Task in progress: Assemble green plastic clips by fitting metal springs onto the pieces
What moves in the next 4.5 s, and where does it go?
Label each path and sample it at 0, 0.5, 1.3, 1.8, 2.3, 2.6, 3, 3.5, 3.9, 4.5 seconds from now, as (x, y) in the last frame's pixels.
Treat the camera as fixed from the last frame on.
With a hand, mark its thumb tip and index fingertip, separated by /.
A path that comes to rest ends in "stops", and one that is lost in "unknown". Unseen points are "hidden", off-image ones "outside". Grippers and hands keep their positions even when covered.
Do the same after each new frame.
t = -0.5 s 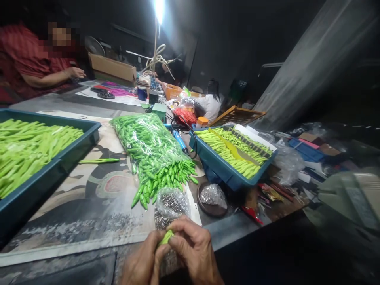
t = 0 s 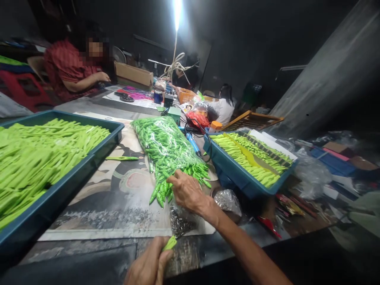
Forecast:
light green two-legged plastic clip body: (174, 239) (163, 242) (189, 235) (194, 238) (193, 240) (193, 244) (191, 248) (189, 251) (186, 251) (188, 253)
green tapered plastic cap: hidden hidden (203, 216) (206, 230) (206, 233) (206, 237) (204, 243) (202, 247) (202, 253) (198, 258)
right hand: (177, 187)/(169, 186) (183, 179)/(178, 181) (208, 215)/(205, 211) (213, 226)/(207, 222) (211, 229)/(207, 225) (211, 234)/(206, 229) (211, 241)/(207, 236) (211, 251)/(207, 245) (209, 259)/(206, 253) (206, 271)/(203, 262)

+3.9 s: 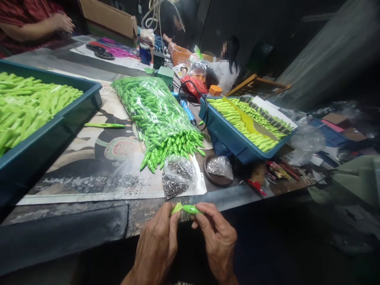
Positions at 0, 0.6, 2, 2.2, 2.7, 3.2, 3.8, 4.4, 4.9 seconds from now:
light green two-legged plastic clip body: (176, 209) (178, 211) hidden hidden hidden hidden (170, 208) (169, 194) (169, 183)
green tapered plastic cap: (191, 210) (187, 214) (195, 237) (195, 238) (195, 232) (193, 214) (179, 200) (174, 186) (173, 173)
left hand: (177, 214)/(179, 217) (177, 215)/(180, 217) (186, 245)/(188, 246) (186, 244)/(190, 243) (183, 242)/(188, 234) (183, 223)/(188, 212) (176, 211)/(177, 207) (176, 193)/(173, 195) (175, 180)/(174, 183)
right hand: (198, 214)/(195, 210) (194, 223)/(192, 217) (195, 238)/(188, 239) (195, 240)/(187, 239) (194, 234)/(187, 231) (196, 213)/(189, 208) (187, 175)/(183, 178) stops

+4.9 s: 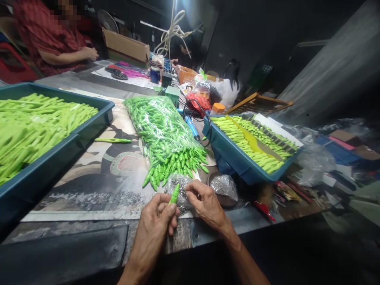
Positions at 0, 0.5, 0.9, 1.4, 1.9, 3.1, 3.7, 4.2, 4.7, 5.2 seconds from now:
light green two-legged plastic clip body: (171, 203) (170, 201) (169, 200) (167, 207) (168, 207) (168, 210) (169, 213) (173, 215) (177, 218) (167, 216)
green tapered plastic cap: (176, 192) (175, 191) (175, 190) (177, 191) (178, 191) (178, 195) (177, 201) (181, 203) (184, 208) (175, 205)
left hand: (178, 201)/(176, 203) (177, 199)/(174, 201) (175, 197)/(174, 199) (176, 200)/(176, 194) (176, 202)/(177, 191) (177, 203)/(179, 193) (177, 206)/(178, 197) (181, 211)/(183, 211) (183, 219)/(186, 216) (176, 217)/(173, 217)
right hand: (190, 191)/(187, 196) (185, 191)/(183, 193) (178, 194)/(179, 194) (180, 194)/(183, 192) (180, 192)/(185, 191) (181, 196)/(185, 198) (184, 203)/(182, 198) (187, 209)/(182, 211) (188, 211)/(188, 207) (190, 191)/(185, 195)

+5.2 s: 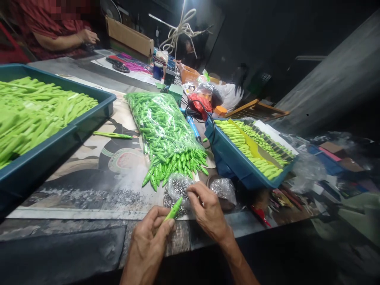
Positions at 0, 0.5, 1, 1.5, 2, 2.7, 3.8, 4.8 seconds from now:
light green two-legged plastic clip body: (168, 218) (162, 217) (163, 212) (165, 210) (161, 214) (166, 210) hidden hidden
green tapered plastic cap: (176, 207) (170, 205) (172, 200) (174, 199) (173, 198) (174, 201) (176, 216) (103, 191)
left hand: (177, 219)/(174, 219) (172, 216)/(169, 216) (175, 209)/(172, 211) (176, 206)/(175, 207) (173, 207)/(174, 207) (168, 214)/(173, 209) (180, 216)/(178, 226) (97, 197)/(107, 184)
right hand: (191, 193)/(186, 197) (185, 191)/(181, 196) (188, 190)/(184, 196) (189, 190)/(186, 195) (184, 199)/(182, 203) (178, 207)/(179, 204) (183, 205)/(177, 210) (128, 188)/(123, 190)

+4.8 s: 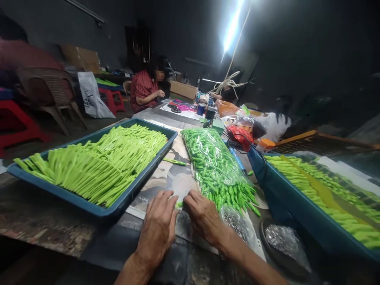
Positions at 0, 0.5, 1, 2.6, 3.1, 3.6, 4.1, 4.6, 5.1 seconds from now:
light green two-legged plastic clip body: hidden (165, 168) (166, 163) (170, 162) stops
green tapered plastic cap: (179, 205) (173, 170) (174, 166) (183, 166) stops
light green plastic clip leg: hidden hidden hidden hidden hidden hidden (236, 260) (236, 271) outside
light green plastic clip leg: hidden hidden hidden hidden hidden hidden (261, 256) (241, 254) outside
left hand: (175, 209)/(179, 200) (166, 214)/(173, 204) (165, 215)/(174, 207) unknown
right hand: (189, 207)/(185, 208) (178, 173)/(179, 170) (179, 171)/(179, 167) outside/(366, 226) (337, 210)/(334, 217) (362, 205)/(353, 204) (257, 258)/(262, 260) (249, 271)/(247, 276) outside/(241, 252)

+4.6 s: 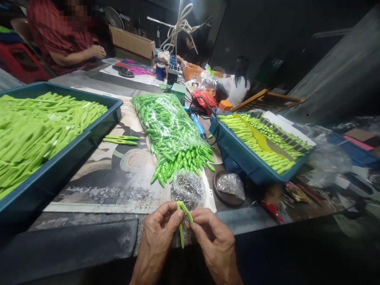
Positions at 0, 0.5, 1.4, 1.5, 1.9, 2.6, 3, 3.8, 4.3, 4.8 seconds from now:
light green plastic clip leg: (181, 227) (186, 237) (187, 244) (187, 247) (186, 256) (191, 221) (192, 215) (190, 216) (187, 216) (188, 219)
light green plastic clip leg: (187, 212) (191, 235) (191, 244) (191, 247) (191, 256) (194, 222) (195, 217) (191, 219) stops
green tapered plastic cap: hidden hidden hidden hidden hidden hidden hidden (207, 169) (199, 207) (199, 210)
left hand: (185, 209)/(184, 208) (187, 220)/(191, 214) (190, 225)/(192, 222) (189, 225)/(192, 228) (194, 228)/(190, 235) (200, 219)/(200, 222) (190, 221)/(194, 226) (180, 224)/(189, 226) (185, 223)/(191, 223) (187, 226)/(190, 225)
right hand: (193, 223)/(190, 228) (187, 239)/(189, 209) (187, 236)/(187, 211) (189, 230)/(186, 212) (194, 221)/(188, 218) (200, 213)/(197, 215) (208, 181)/(204, 184) (206, 170)/(207, 171) (205, 205)/(202, 202) (205, 208)/(203, 206)

